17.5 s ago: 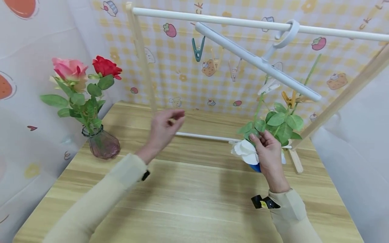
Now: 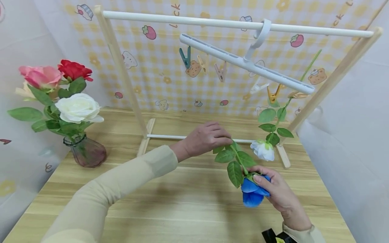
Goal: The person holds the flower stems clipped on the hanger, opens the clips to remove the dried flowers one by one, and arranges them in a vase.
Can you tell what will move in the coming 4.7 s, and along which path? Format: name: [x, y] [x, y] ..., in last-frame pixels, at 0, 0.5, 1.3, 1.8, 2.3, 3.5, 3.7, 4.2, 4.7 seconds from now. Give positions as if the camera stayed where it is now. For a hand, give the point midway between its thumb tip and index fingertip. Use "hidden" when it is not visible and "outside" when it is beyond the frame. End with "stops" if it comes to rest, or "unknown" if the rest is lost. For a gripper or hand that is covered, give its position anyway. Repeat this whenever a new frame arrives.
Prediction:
dark blue rose: [243, 169] [221, 151] [162, 127] [124, 116] [75, 102] [11, 81] [23, 96] [28, 112] [32, 114]
pale blue rose: [274, 130] [274, 130] [266, 121] [264, 123] [265, 125] [267, 125] stops
left hand: [228, 141] [199, 145] [145, 143] [110, 137] [71, 129] [23, 106] [37, 120] [51, 134] [57, 147]
right hand: [250, 174] [277, 153] [262, 132] [259, 137] [259, 136] [261, 136] stops

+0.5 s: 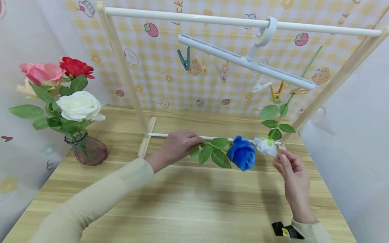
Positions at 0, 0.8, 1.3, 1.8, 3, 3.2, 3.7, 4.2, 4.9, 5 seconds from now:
dark blue rose: [224, 151] [163, 126] [125, 115] [76, 100] [12, 78] [24, 94] [29, 110] [33, 112] stops
pale blue rose: [277, 126] [270, 121] [267, 123] [268, 125] [271, 125] [271, 125] [270, 125] [272, 126] [274, 134] [275, 135]
left hand: [200, 144] [147, 142] [111, 136] [72, 127] [24, 104] [38, 118] [52, 132] [59, 145] [214, 127] [233, 121]
right hand: [280, 153] [264, 132] [262, 137] [262, 136] [264, 137] [265, 137] [264, 137] [265, 138] [267, 147] [266, 148]

